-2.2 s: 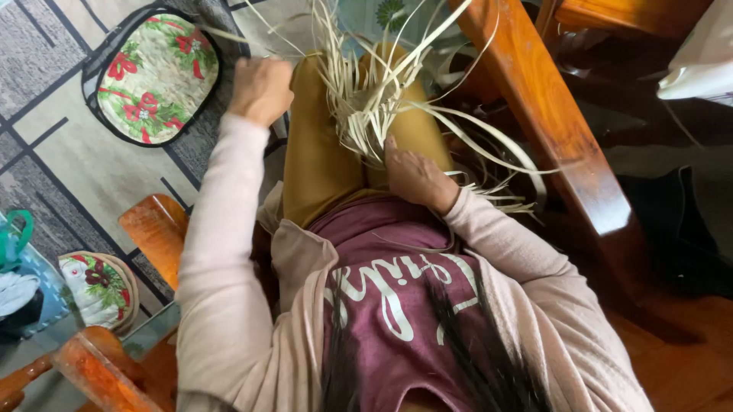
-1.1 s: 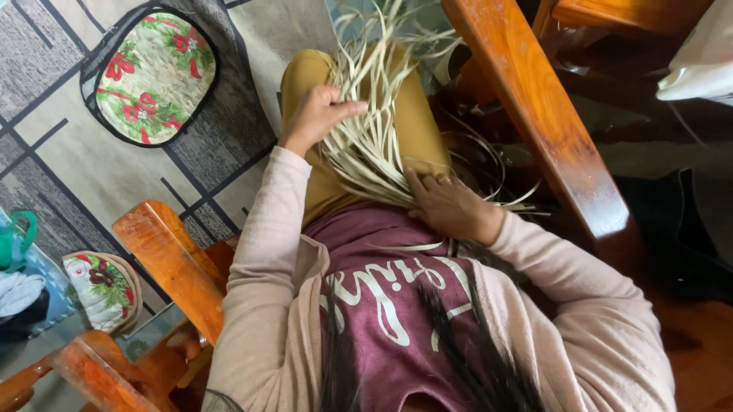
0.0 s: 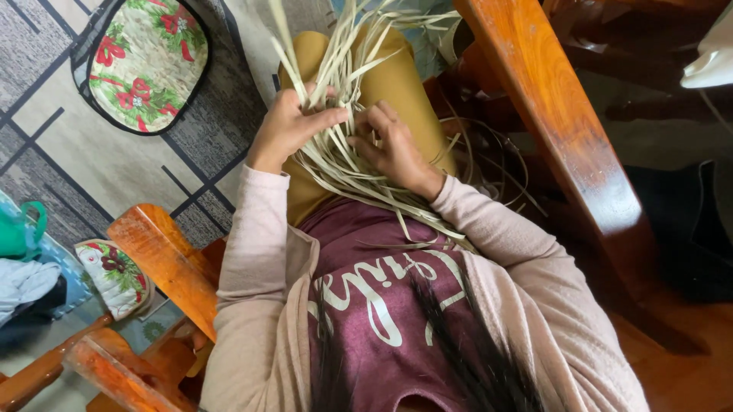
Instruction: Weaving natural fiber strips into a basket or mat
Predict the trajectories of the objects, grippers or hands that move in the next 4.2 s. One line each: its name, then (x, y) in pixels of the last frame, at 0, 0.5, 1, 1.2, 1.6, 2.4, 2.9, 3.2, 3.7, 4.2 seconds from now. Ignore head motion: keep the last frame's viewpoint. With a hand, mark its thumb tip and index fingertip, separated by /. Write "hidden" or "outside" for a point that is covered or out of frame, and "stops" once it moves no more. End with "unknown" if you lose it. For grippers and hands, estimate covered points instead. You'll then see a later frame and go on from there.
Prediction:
partly woven bundle of pale fiber strips: (344, 120) (345, 116) (352, 113) (359, 115) (357, 115) (332, 132) (338, 131) (339, 131) (339, 129) (351, 123)
left hand: (342, 122)/(337, 102) (338, 99)/(334, 81) (365, 82)/(347, 90) (375, 91)/(367, 65) (370, 87)/(354, 74) (287, 135)/(289, 137) (320, 139)/(330, 145) (339, 137)/(344, 144) (341, 141)/(342, 158) (326, 114)/(329, 106)
right hand: (348, 140)/(357, 128) (354, 149)/(362, 143) (373, 127)/(382, 122) (372, 120)/(373, 110) (367, 122)/(380, 138) (352, 130)/(358, 137) (346, 135)/(359, 145) stops

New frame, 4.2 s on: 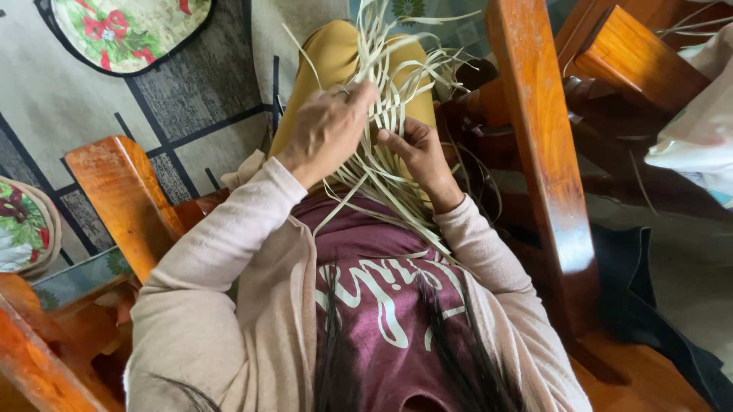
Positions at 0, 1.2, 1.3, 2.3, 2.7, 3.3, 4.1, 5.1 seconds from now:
left hand: (362, 106)/(367, 98) (326, 97)/(325, 106) (335, 96)/(329, 105) (356, 122)/(355, 116) (365, 127)/(367, 125) (362, 129)/(360, 129) (379, 119)/(371, 120) (383, 126)/(382, 126)
right hand: (371, 131)/(380, 143) (403, 117)/(425, 97) (399, 111)/(411, 88) (392, 93)/(398, 83) (349, 83)/(358, 91) (391, 132)/(396, 124) (387, 91)/(400, 83) (377, 151)/(385, 145)

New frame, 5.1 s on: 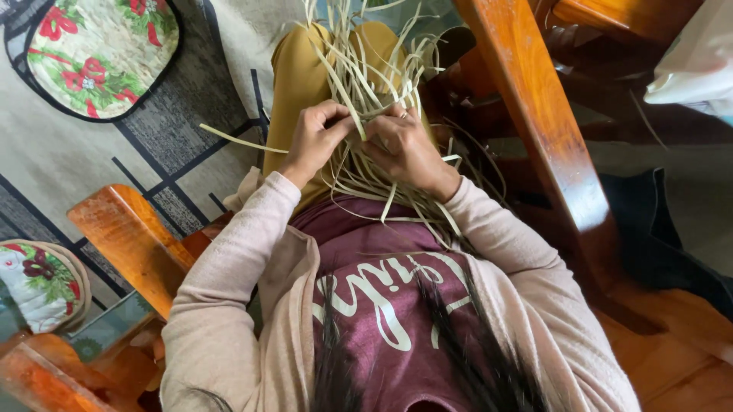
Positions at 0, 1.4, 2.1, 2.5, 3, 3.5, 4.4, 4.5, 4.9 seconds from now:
partly woven bundle of pale fiber strips: (366, 120) (374, 126) (372, 126) (370, 122) (370, 124) (373, 124) (372, 130) (372, 131) (381, 134)
left hand: (363, 120)/(362, 121) (369, 126)/(362, 130) (365, 122)/(360, 125) (358, 124)/(358, 127) (357, 123)/(355, 125) (372, 134)/(365, 140) (373, 127)/(369, 126) (367, 125)/(367, 124) (367, 127)/(364, 129)
right hand: (361, 148)/(367, 139) (367, 89)/(384, 108) (343, 105)/(368, 107) (367, 156)/(368, 146) (368, 144)/(367, 137) (367, 119)/(365, 126) (363, 100)/(370, 103) (371, 124)/(372, 126) (399, 117)/(409, 109)

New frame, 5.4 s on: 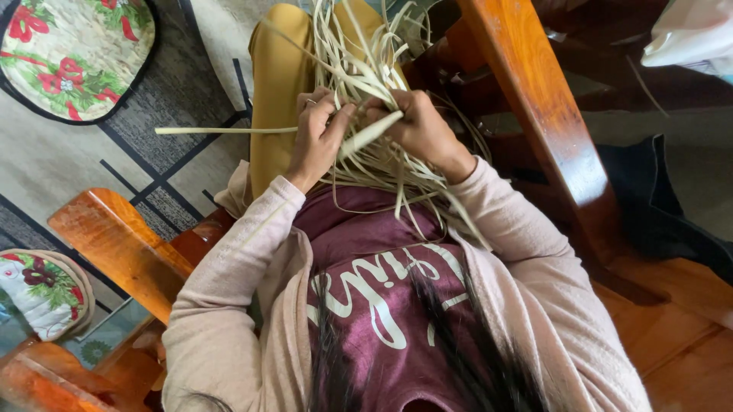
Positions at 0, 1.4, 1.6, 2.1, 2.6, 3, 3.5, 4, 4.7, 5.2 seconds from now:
partly woven bundle of pale fiber strips: (362, 114) (360, 109) (360, 113) (362, 114) (361, 118) (365, 121) (368, 125) (371, 118) (382, 124) (372, 118)
left hand: (352, 107)/(352, 113) (354, 104)/(353, 121) (347, 116)/(349, 120) (350, 112)/(336, 109) (357, 115)/(349, 120) (371, 118)/(375, 124) (372, 120)/(373, 126) (367, 118)/(359, 127) (380, 136)/(368, 143) (366, 112)/(361, 113)
right hand: (359, 117)/(360, 116) (349, 140)/(366, 140) (354, 156)/(363, 153) (362, 138)/(376, 135) (362, 134)/(363, 134) (370, 138)/(374, 142) (373, 137)/(368, 142) (375, 112)/(369, 107) (434, 68)/(429, 78) (466, 100)/(515, 22)

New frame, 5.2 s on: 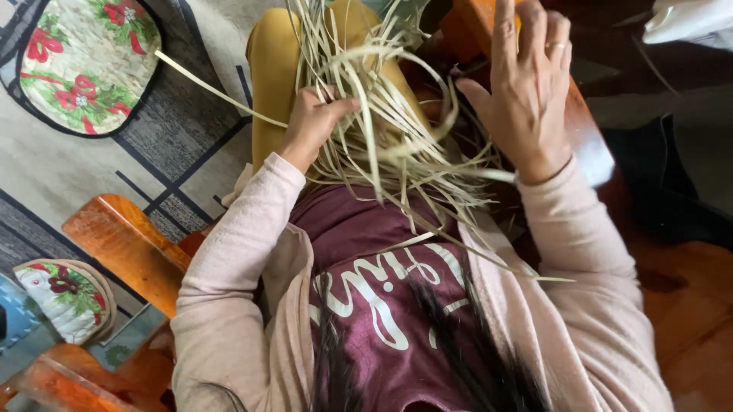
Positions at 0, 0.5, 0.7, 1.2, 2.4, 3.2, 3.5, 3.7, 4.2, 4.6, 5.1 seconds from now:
partly woven bundle of pale fiber strips: (366, 112) (369, 112) (360, 116) (349, 119) (324, 122) (329, 124) (336, 122) (343, 126) (347, 121) (339, 127) (342, 132)
left hand: (360, 107)/(355, 108) (368, 110)/(360, 122) (370, 109)/(363, 124) (349, 96)/(346, 95) (301, 102)/(294, 88) (312, 128)/(313, 130) (327, 131)/(323, 123) (336, 125)/(329, 122) (329, 121)/(324, 120) (331, 125)/(331, 121) (345, 133)/(343, 135)
right hand: (457, 88)/(499, 3) (381, 129)/(385, 116) (362, 131)/(367, 132) (333, 93)/(338, 109) (344, 119)/(327, 110) (342, 123)/(333, 109) (350, 121)/(338, 108) (374, 105)/(345, 95) outside (338, 140)/(331, 118) (332, 130)/(333, 122)

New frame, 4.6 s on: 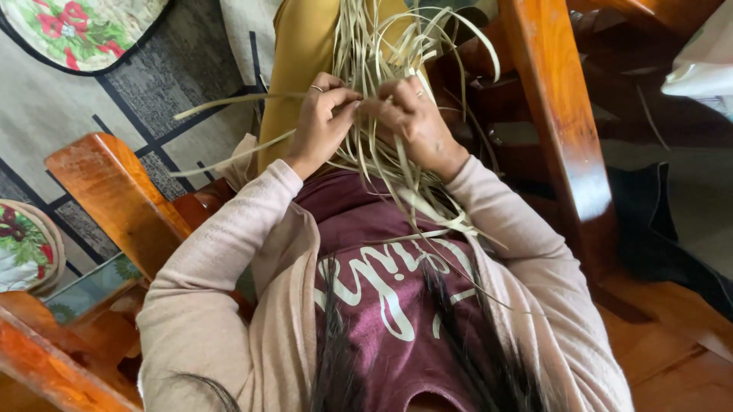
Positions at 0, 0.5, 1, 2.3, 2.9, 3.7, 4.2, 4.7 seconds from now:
partly woven bundle of pale fiber strips: (371, 108) (375, 112) (378, 107) (379, 107) (379, 103) (382, 100) (384, 101) (389, 103)
left hand: (362, 104)/(362, 100) (375, 115)/(372, 117) (366, 109)/(366, 109) (371, 102)/(368, 109) (385, 113)/(375, 120) (390, 111)/(381, 111) (378, 107)/(381, 105) (392, 109)/(385, 105)
right hand: (367, 120)/(367, 96) (369, 108)/(371, 100) (372, 130)/(369, 126) (380, 120)/(382, 114) (379, 77)/(399, 83) (383, 82)/(393, 87) (384, 101)/(391, 92) (398, 75)/(403, 78)

